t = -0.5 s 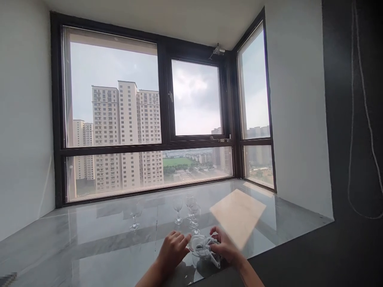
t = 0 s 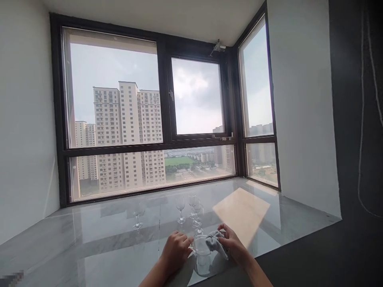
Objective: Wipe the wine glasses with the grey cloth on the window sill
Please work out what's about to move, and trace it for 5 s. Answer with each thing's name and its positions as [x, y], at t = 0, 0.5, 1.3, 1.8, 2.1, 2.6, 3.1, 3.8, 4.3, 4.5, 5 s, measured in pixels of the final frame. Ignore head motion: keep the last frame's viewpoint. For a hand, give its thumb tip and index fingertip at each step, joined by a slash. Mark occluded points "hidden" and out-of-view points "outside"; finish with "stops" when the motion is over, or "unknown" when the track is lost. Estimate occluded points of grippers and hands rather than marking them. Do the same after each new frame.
grey cloth: [216, 242] [214, 240] [215, 238] [215, 238] [214, 238] [217, 237] [215, 238] [217, 243] [211, 244] [211, 246] [215, 234]
clear wine glass: [199, 244] [190, 230] [178, 228] [180, 224] [183, 215] stops
clear wine glass: [137, 216] [137, 216] [137, 216] [137, 216] [137, 216] [138, 215] [147, 207] [201, 247] [192, 231] [195, 234] [187, 235]
left hand: [189, 248]/[192, 245] [187, 233]/[185, 239] [181, 228]/[180, 229] [180, 231]/[180, 231] [186, 245]/[189, 233] [142, 219]/[138, 217] [147, 214]/[144, 208] [191, 253]/[199, 242] [190, 242]/[190, 243] [194, 245]/[193, 249] [188, 241]/[190, 245]
right hand: [216, 236]/[220, 231] [214, 233]/[220, 229] [215, 232]/[220, 230] [215, 232]/[220, 230] [214, 232]/[220, 230] [216, 231]/[220, 230] [215, 231]/[220, 230] [216, 234]/[221, 231] [212, 239]/[218, 233] [212, 241]/[217, 234] [216, 228]/[222, 228]

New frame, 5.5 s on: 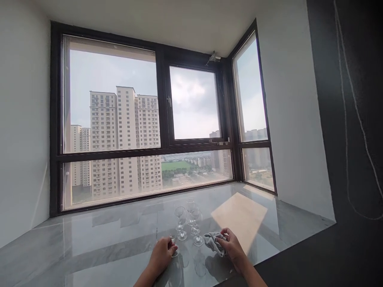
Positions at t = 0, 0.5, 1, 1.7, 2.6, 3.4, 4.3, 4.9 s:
clear wine glass: [181, 222] [181, 222] [181, 222] [182, 222] [113, 242] [118, 237] stops
clear wine glass: [174, 239] [119, 231] [123, 225] stops
clear wine glass: [197, 227] [197, 227] [197, 227] [197, 227] [197, 227] [197, 227] [196, 228] [136, 258]
left hand: [174, 246]/[172, 249] [121, 240]/[117, 247] [129, 232]/[120, 236] [184, 235]/[182, 236] [115, 252]/[113, 257] [119, 249]/[120, 247] [200, 243]/[200, 239] [138, 275]/[137, 278]

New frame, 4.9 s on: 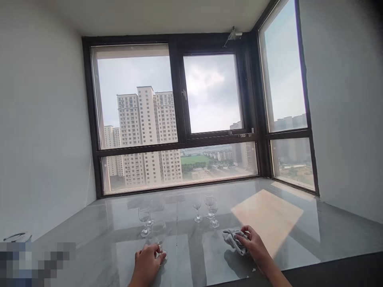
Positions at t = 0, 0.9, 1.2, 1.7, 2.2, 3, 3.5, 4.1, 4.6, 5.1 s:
clear wine glass: [197, 208] [197, 208] [196, 206] [170, 209] stops
clear wine glass: [210, 206] [210, 206] [210, 206] [210, 206] [210, 206] [210, 206] [210, 206] [210, 206] [181, 229] [186, 224]
clear wine glass: [213, 213] [213, 213] [213, 213] [213, 213] [213, 213] [190, 215] [168, 216] [166, 219] stops
clear wine glass: [159, 239] [137, 236] stops
left hand: [161, 253]/[161, 256] [198, 242]/[197, 231] [203, 225]/[203, 219] [181, 223]/[177, 224] [179, 224]/[175, 223] [197, 239]/[196, 230] [173, 238]/[171, 228] [212, 222]/[214, 213] [184, 252]/[188, 244] [187, 244]/[194, 244]

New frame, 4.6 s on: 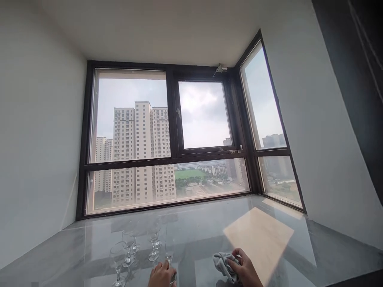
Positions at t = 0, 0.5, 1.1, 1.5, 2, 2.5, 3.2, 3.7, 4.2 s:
grey cloth: [226, 265] [226, 263] [212, 251] [202, 256] [211, 250] [208, 252] [207, 256] [206, 259] [204, 260]
clear wine glass: [169, 254] [175, 247] [187, 238] [194, 243] [199, 250] [192, 239] [184, 238] [187, 236] [194, 228]
left hand: [171, 284]/[176, 274] [176, 273]/[183, 273] [180, 249]/[184, 242] [184, 253]/[190, 249] [186, 260]/[194, 254] [185, 251]/[190, 252] [181, 250]/[185, 250] [184, 256]/[188, 242] [193, 254]/[199, 251]
right hand: [226, 255]/[233, 258] [226, 254]/[234, 257] [211, 243]/[219, 247] [200, 253]/[203, 253] [209, 243]/[214, 244] [211, 246]/[215, 243] [211, 249]/[214, 243] [209, 251]/[212, 245] [208, 253]/[209, 245]

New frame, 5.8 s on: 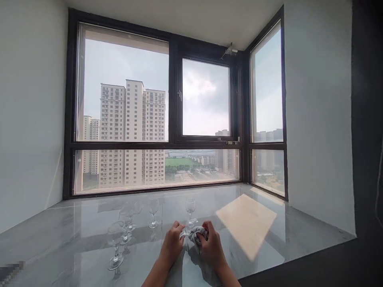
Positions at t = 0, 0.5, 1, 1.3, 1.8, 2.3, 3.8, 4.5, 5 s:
grey cloth: [197, 236] [206, 232] [205, 232] [205, 232] [207, 229] [205, 231] [201, 237] [220, 236] [222, 245]
clear wine glass: [153, 213] [153, 213] [153, 213] [153, 213] [153, 213] [153, 213] [189, 225] [195, 228] [190, 233]
clear wine glass: [188, 232] [193, 233] [188, 225] [188, 222] [193, 224] [194, 215] stops
left hand: [181, 237]/[188, 228] [184, 240]/[189, 231] [183, 229]/[185, 232] [182, 229]/[185, 232] [189, 234]/[192, 227] [193, 226]/[195, 221] [182, 229]/[185, 225] [190, 238]/[190, 242] [191, 240]/[191, 242]
right hand: [200, 232]/[202, 229] [207, 226]/[209, 225] [208, 228]/[211, 226] [208, 227]/[211, 225] [210, 227]/[212, 225] [209, 227]/[211, 225] [200, 232]/[203, 229] [223, 230]/[229, 230] [226, 237]/[229, 235]

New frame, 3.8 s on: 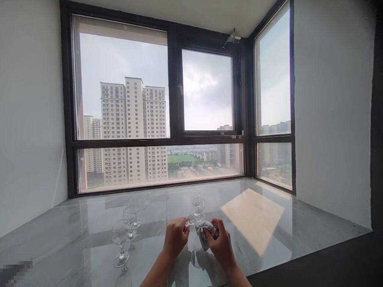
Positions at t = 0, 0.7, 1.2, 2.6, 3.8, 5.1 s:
grey cloth: [206, 234] [227, 232] [229, 241] [229, 243] [182, 251] [217, 249]
clear wine glass: [194, 222] [200, 224] [195, 229] [203, 227] stops
clear wine glass: [120, 242] [120, 242] [120, 242] [140, 238] [172, 248] [178, 235]
left hand: [187, 225]/[190, 221] [195, 234]/[195, 238] [197, 236]/[197, 238] [144, 249]/[145, 246] [165, 251]/[173, 250] [172, 241]/[176, 235]
right hand: [205, 228]/[209, 225] [229, 226]/[236, 226] [233, 233]/[236, 231] [231, 235]/[237, 232] [186, 250]/[182, 247] [219, 239]/[220, 236]

